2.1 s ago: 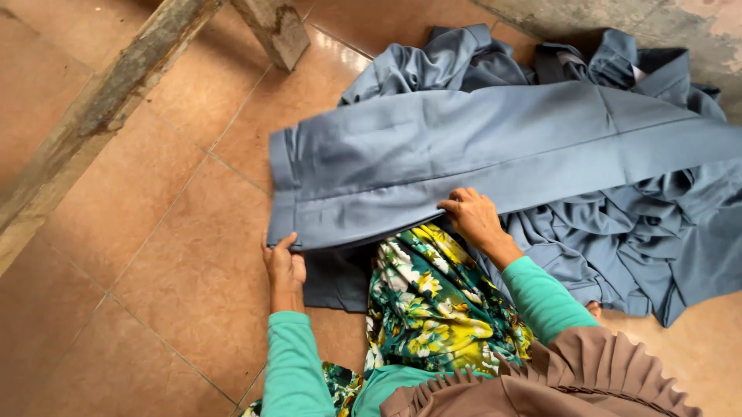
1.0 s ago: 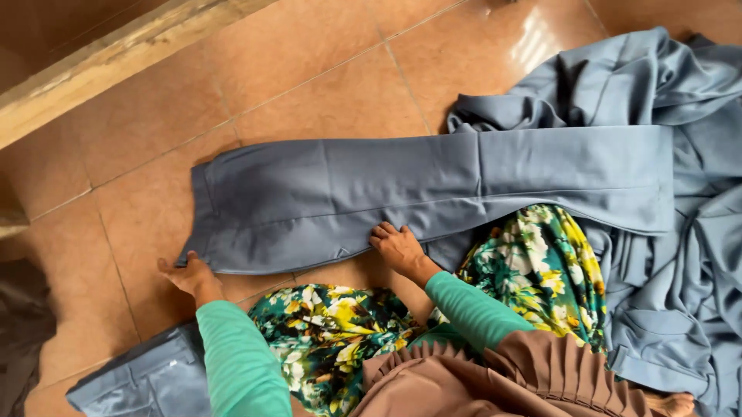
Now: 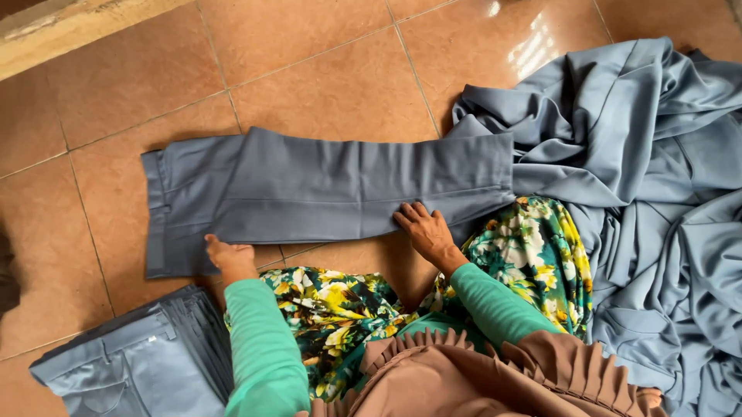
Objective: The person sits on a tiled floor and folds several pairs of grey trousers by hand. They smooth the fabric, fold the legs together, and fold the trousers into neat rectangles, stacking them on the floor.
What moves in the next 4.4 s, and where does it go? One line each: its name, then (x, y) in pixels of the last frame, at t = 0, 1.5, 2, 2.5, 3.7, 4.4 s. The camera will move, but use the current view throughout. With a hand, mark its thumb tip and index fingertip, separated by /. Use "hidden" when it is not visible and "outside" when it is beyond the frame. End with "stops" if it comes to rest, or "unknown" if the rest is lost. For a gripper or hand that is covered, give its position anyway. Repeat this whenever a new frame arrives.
grey trousers: (342, 191) (363, 196) (308, 203) (304, 202) (377, 175) (334, 204)
left hand: (205, 237)/(217, 242) (436, 201)/(435, 192) (276, 230)/(293, 229) (313, 240)/(306, 225) (324, 226)/(303, 226) (299, 247)/(300, 243)
right hand: (413, 226)/(397, 217) (509, 154)/(518, 118) (397, 182)/(401, 159) (420, 203)/(425, 183) (408, 245)/(412, 202) (402, 260)/(383, 227)

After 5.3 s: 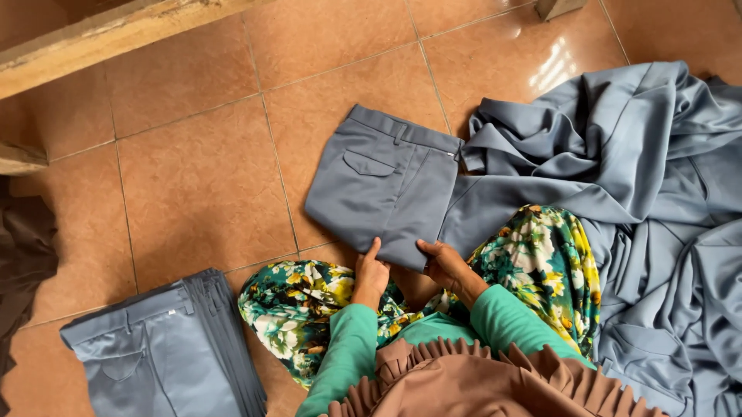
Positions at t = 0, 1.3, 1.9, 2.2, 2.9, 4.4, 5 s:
grey trousers: (385, 185) (157, 382) (161, 381) (148, 385) (149, 387) hidden hidden
left hand: (380, 234)/(376, 234) outside outside outside (211, 305)/(177, 305) (533, 202)/(533, 171) (710, 287)/(728, 266)
right hand: (419, 239)/(416, 238) (182, 300)/(187, 271) (191, 303)/(191, 275) (201, 299)/(181, 278) (214, 269)/(209, 242) (544, 186)/(568, 173) outside

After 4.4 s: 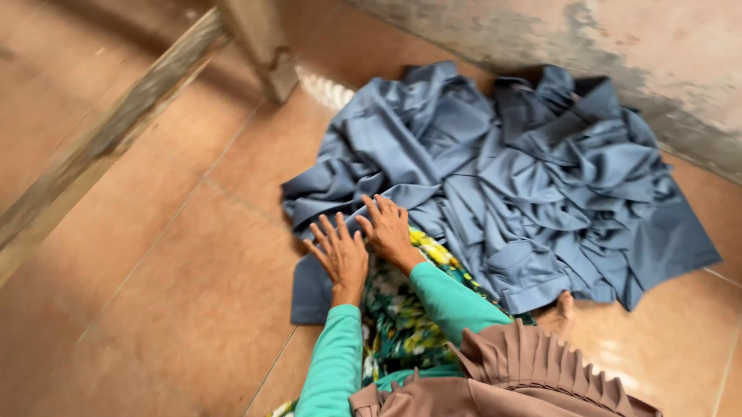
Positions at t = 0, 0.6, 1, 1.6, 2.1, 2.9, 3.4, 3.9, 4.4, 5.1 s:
grey trousers: (574, 145) (596, 154) (564, 188) (556, 180) (549, 168) (552, 160) (544, 179) (478, 82) (423, 158) (196, 164)
left hand: (358, 235)/(338, 216) (497, 199)/(494, 178) (462, 213)/(455, 186) (437, 244)/(418, 220) (442, 172)/(419, 145) (407, 162)/(414, 154) (419, 173)/(420, 155) (326, 58)/(329, 40) (312, 257)/(320, 252) (77, 292)/(91, 260)
right hand: (356, 219)/(363, 197) (537, 169)/(539, 161) (462, 239)/(464, 233) (473, 159)/(476, 136) (475, 147)/(470, 143) (462, 171)/(460, 161) (482, 190)/(478, 180) (574, 43)/(585, 48) (433, 191)/(433, 192) (324, 129)/(322, 138)

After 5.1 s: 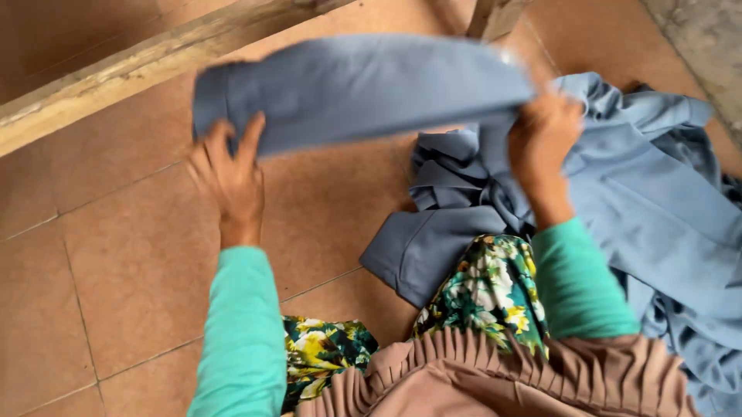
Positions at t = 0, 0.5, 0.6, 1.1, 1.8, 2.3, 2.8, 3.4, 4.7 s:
grey trousers: (429, 87) (418, 196) (399, 203) (334, 237) (300, 255) (197, 267) (264, 262) (261, 269) (271, 271)
left hand: (239, 141)/(264, 117) (244, 278)/(257, 269) (226, 292)/(237, 281) (191, 345)/(183, 346) (212, 293)/(228, 281) (31, 338)/(49, 315) (186, 343)/(171, 331) (284, 306)/(280, 296) (284, 313)/(285, 315)
right hand: (537, 114)/(529, 123) (402, 242)/(396, 239) (380, 251)/(375, 246) (298, 284)/(300, 289) (392, 253)/(390, 256) (374, 201)/(334, 192) (380, 292)/(373, 280) (357, 252)/(364, 220) (410, 243)/(422, 223)

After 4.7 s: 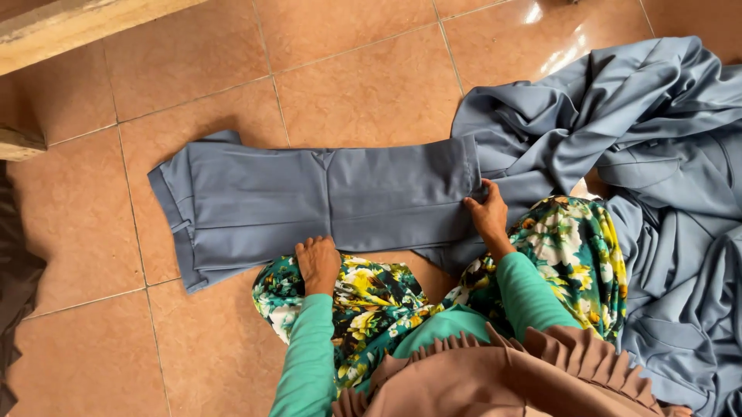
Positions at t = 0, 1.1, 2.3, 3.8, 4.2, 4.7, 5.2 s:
grey trousers: (325, 206) (380, 187) (329, 200) (400, 174) (381, 163) (378, 177) (375, 171)
left hand: (331, 250)/(331, 252) (464, 223)/(460, 196) (327, 231)/(315, 218) (416, 207)/(408, 187) (349, 181)/(369, 178) (318, 212)/(307, 208) (355, 196)/(349, 172)
right hand: (467, 199)/(481, 181) (566, 152)/(560, 128) (380, 219)/(374, 196) (514, 122)/(522, 107) (375, 139)/(381, 120) (434, 203)/(433, 186) (420, 179)/(414, 161)

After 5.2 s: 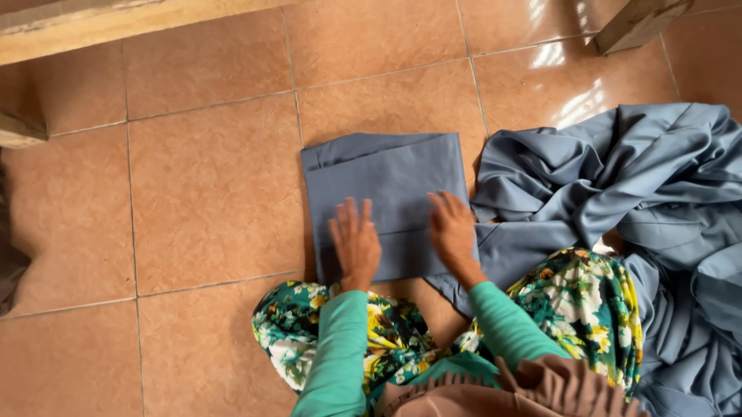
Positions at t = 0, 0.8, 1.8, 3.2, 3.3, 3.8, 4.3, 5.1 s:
grey trousers: (388, 203) (388, 202) (389, 197) (378, 200) (378, 200) (379, 204) (356, 230) (205, 301)
left hand: (366, 227)/(363, 202) (374, 187)/(369, 165) (331, 239)/(308, 226) (409, 252)/(415, 280) (401, 269)/(409, 291) (385, 262)/(372, 263) (314, 274)/(304, 266) (225, 375)/(204, 391)
right hand: (434, 215)/(430, 197) (407, 171)/(409, 149) (424, 217)/(431, 186) (428, 255)/(427, 248) (428, 255)/(426, 247) (429, 251)/(432, 243) (415, 185)/(430, 182) (251, 247)/(260, 227)

